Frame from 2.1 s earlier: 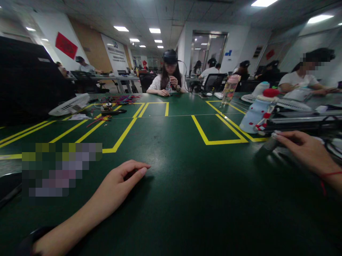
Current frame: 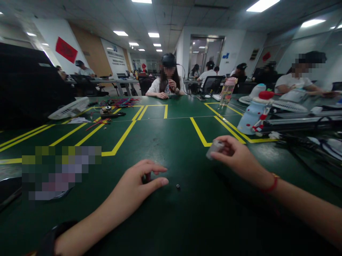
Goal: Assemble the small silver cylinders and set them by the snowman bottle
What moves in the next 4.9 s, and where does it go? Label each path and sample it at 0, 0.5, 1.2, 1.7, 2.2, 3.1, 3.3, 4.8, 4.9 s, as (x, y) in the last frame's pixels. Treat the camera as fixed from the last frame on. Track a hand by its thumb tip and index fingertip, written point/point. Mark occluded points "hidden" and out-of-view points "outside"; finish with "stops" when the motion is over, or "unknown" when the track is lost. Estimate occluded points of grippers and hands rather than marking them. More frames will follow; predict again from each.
small silver cylinder: (215, 149) (266, 140) (266, 142) (266, 142) (266, 142) (204, 162) (185, 179) (267, 140) (267, 140)
left hand: (167, 179)/(167, 172) (148, 170)/(149, 173) (150, 172)/(150, 177) (149, 173)/(150, 179) (149, 174)/(150, 179) (150, 175)/(150, 180) (151, 175)/(151, 180) (157, 179)/(158, 180) (158, 180)/(159, 181)
right hand: (213, 155)/(214, 143) (254, 138)/(267, 128) (260, 129)/(261, 129) (271, 133)/(273, 134) unknown

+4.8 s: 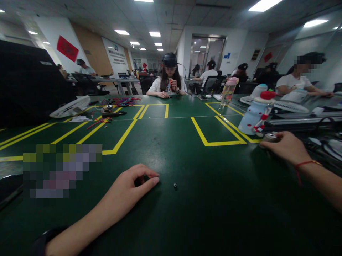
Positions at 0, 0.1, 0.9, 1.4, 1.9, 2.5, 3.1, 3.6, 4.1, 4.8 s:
small silver cylinder: (268, 140) (268, 140) (267, 143) (267, 143) (267, 143) (267, 143) (265, 141) (254, 140) (179, 184) (188, 182)
left hand: (158, 178)/(159, 179) (159, 179)/(160, 180) (158, 179)/(161, 181) (158, 178)/(160, 182) (153, 170)/(158, 182) (150, 170)/(158, 181) (143, 181)/(157, 179) (141, 183)/(157, 181) (165, 182)/(171, 177) (174, 179)/(174, 181)

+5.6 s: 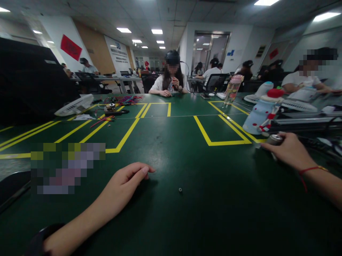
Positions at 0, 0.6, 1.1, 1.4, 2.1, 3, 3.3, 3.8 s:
small silver cylinder: (273, 142) (271, 144) (271, 144) (271, 144) (271, 144) (263, 141) (192, 174) (189, 178)
left hand: (149, 167)/(154, 172) (150, 167)/(154, 173) (149, 166)/(153, 172) (150, 166)/(154, 172) (150, 166)/(154, 173) (151, 168)/(155, 173) (167, 166)/(170, 170) (186, 169)/(189, 171)
right hand: (259, 141)/(273, 132) (201, 166)/(200, 164) (274, 136)/(278, 136) (275, 132)/(279, 133) (273, 135)/(276, 137) (260, 142)/(267, 136) (197, 183)/(194, 171) (190, 193)/(188, 165)

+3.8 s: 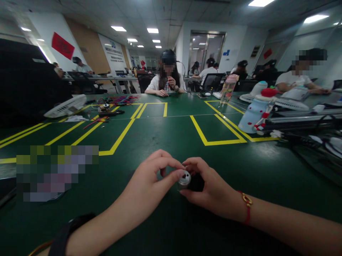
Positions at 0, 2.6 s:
small silver cylinder: (184, 179) (263, 143)
left hand: (180, 171)/(184, 173) (147, 173)/(147, 164)
right hand: (185, 195)/(183, 166) (268, 135)/(270, 136)

